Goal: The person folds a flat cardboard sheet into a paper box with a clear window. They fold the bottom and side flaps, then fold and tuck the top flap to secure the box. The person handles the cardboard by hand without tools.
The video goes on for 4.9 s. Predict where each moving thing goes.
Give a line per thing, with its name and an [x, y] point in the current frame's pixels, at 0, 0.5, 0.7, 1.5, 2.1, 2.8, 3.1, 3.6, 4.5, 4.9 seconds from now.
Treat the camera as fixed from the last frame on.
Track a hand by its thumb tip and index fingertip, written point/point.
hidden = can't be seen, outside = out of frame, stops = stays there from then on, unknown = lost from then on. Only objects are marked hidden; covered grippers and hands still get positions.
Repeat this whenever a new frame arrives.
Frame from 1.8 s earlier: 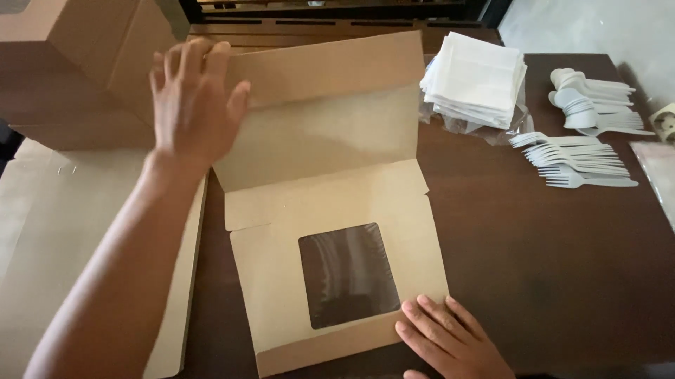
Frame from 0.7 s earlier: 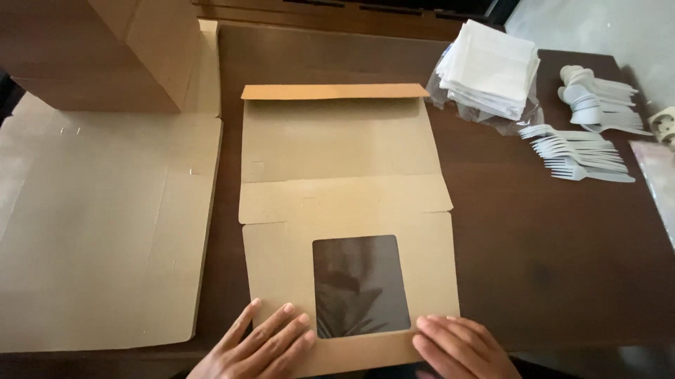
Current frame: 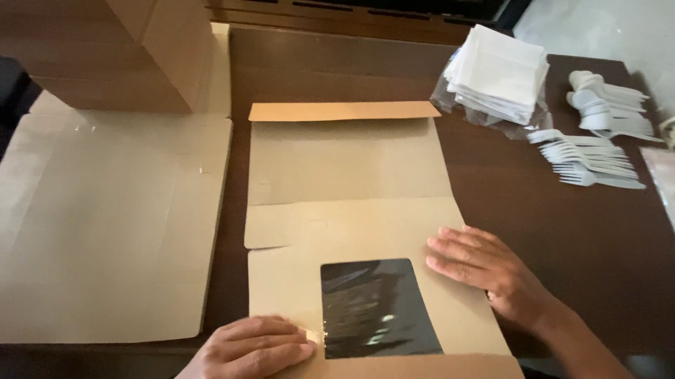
left hand: outside/[311, 347] [290, 282]/[308, 259] [289, 282]/[312, 254] [285, 283]/[316, 260] [283, 292]/[311, 262] [341, 251]/[382, 233] [349, 244]/[375, 238] [293, 248]/[343, 245] [296, 291]/[310, 263] [297, 278]/[310, 263]
right hand: [465, 274]/[430, 260] [462, 272]/[430, 256] [458, 289]/[431, 256] [455, 269]/[425, 256] [446, 269]/[424, 253] [456, 270]/[426, 257] [453, 269]/[426, 254] [458, 264]/[430, 255] [469, 272]/[430, 251] [458, 254]/[429, 248]

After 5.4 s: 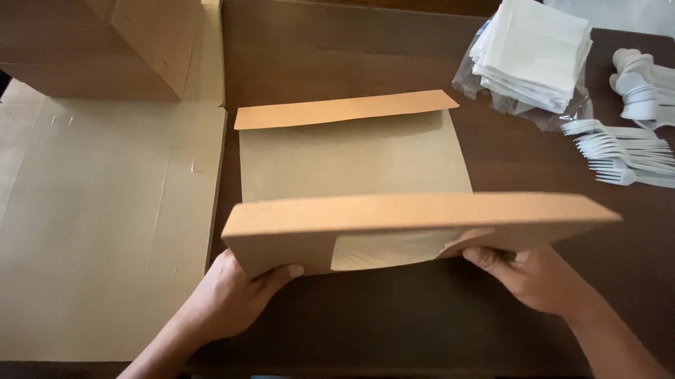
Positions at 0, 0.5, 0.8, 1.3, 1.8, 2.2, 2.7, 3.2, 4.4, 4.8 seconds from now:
brown cardboard box blank with clear window: [374, 205] [385, 193] [377, 191] [378, 189] [371, 186] [365, 184] [361, 187] [358, 185] [365, 187] [366, 187]
left hand: [297, 266]/[290, 249] [297, 259]/[273, 276] [293, 257]/[290, 266] [300, 255]/[289, 258] [306, 257]/[282, 251] [304, 257]/[276, 248] [305, 259]/[240, 202] [324, 251]/[314, 227] [341, 257]/[316, 220] [343, 258]/[318, 219]
right hand: [467, 254]/[447, 253] [459, 232]/[454, 239] [454, 227]/[461, 240] [452, 227]/[461, 218] [450, 215]/[474, 219] [447, 221]/[476, 224] [446, 229]/[477, 219] [441, 226]/[454, 195] [469, 254]/[461, 212] [458, 249]/[459, 215]

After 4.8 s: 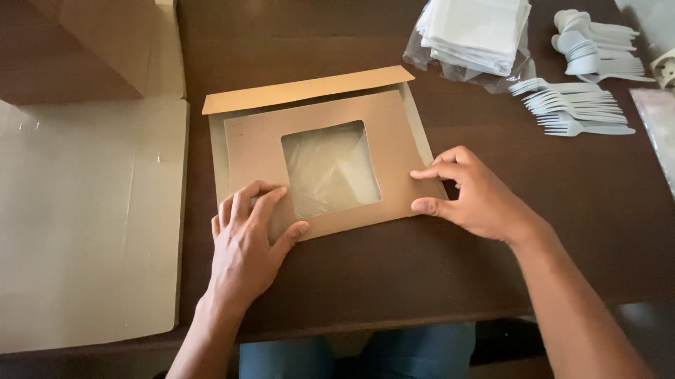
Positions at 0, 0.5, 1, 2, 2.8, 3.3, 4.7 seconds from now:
left hand: [310, 226]/[284, 194] [309, 225]/[285, 193] [307, 227]/[287, 189] [288, 234]/[290, 231] [314, 270]/[330, 224] [326, 258]/[334, 227] [325, 259]/[334, 224]
right hand: [416, 207]/[418, 178] [390, 214]/[418, 178] [391, 223]/[418, 184] [391, 216]/[418, 190] [393, 216]/[417, 204] [395, 218]/[391, 216] [427, 225]/[412, 214]

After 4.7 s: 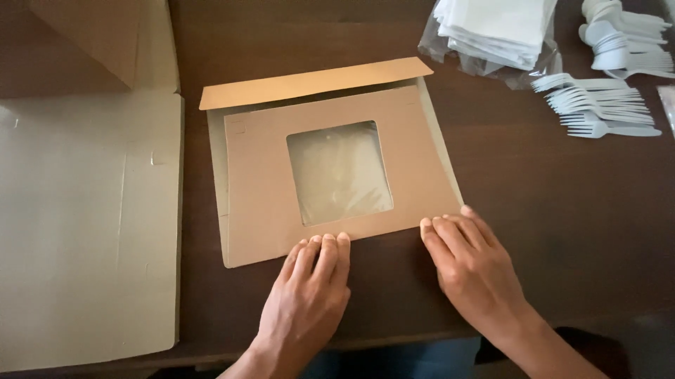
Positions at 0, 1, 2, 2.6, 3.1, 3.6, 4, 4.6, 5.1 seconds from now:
brown cardboard box blank with clear window: [333, 163] [337, 162] [328, 163] [320, 163] [317, 163] [325, 160] [326, 158] [330, 159] [332, 160]
left hand: [331, 272]/[342, 236] [355, 274]/[380, 232] [261, 298]/[277, 254] [254, 257]/[266, 252] [258, 255]/[261, 250] [261, 252]/[263, 247] [260, 247]/[263, 238] [263, 250]/[268, 236] [264, 254]/[270, 236]
right hand: [441, 236]/[425, 225] [436, 229]/[427, 225] [443, 234]/[422, 230] [297, 250]/[319, 250] [278, 249]/[296, 248] [282, 252]/[298, 246] [307, 246]/[330, 242] [382, 233]/[418, 227] [420, 226]/[443, 214]

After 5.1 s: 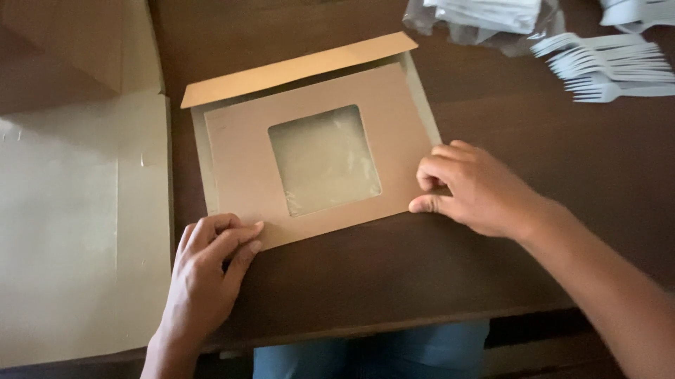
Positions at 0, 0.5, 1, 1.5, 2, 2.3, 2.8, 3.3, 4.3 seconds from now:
brown cardboard box blank with clear window: [316, 147] [322, 148] [321, 141] [314, 141] [307, 146] [306, 146] [312, 139] [310, 128] [321, 165]
left hand: [254, 245]/[260, 227] [381, 248]/[390, 206] [394, 240]/[403, 206] [317, 256]/[323, 223] [247, 272]/[250, 240] [282, 199]/[276, 158] [318, 146]/[298, 90] [324, 116]/[302, 82] [305, 166]/[289, 128]
right hand: [413, 209]/[437, 195] [440, 195]/[425, 195] [439, 200]/[416, 192] [423, 205]/[412, 193] [420, 205]/[408, 193] [407, 217]/[408, 192] [406, 220]/[407, 190] [408, 219]/[402, 180] [302, 171]/[315, 122]

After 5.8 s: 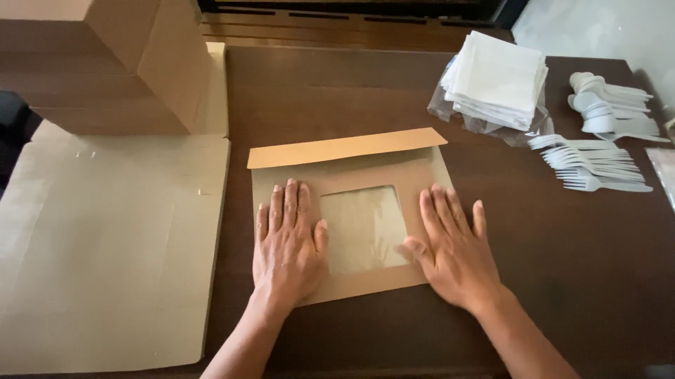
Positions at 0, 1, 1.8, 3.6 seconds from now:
brown cardboard box blank with clear window: [356, 216] [367, 249] [365, 249] [438, 219]
left hand: [322, 225]/[303, 190] [310, 215]/[299, 163] [248, 282]/[263, 231] [316, 330]/[306, 291]
right hand: [403, 235]/[424, 198] [432, 272]/[427, 222] [349, 340]/[341, 282] unknown

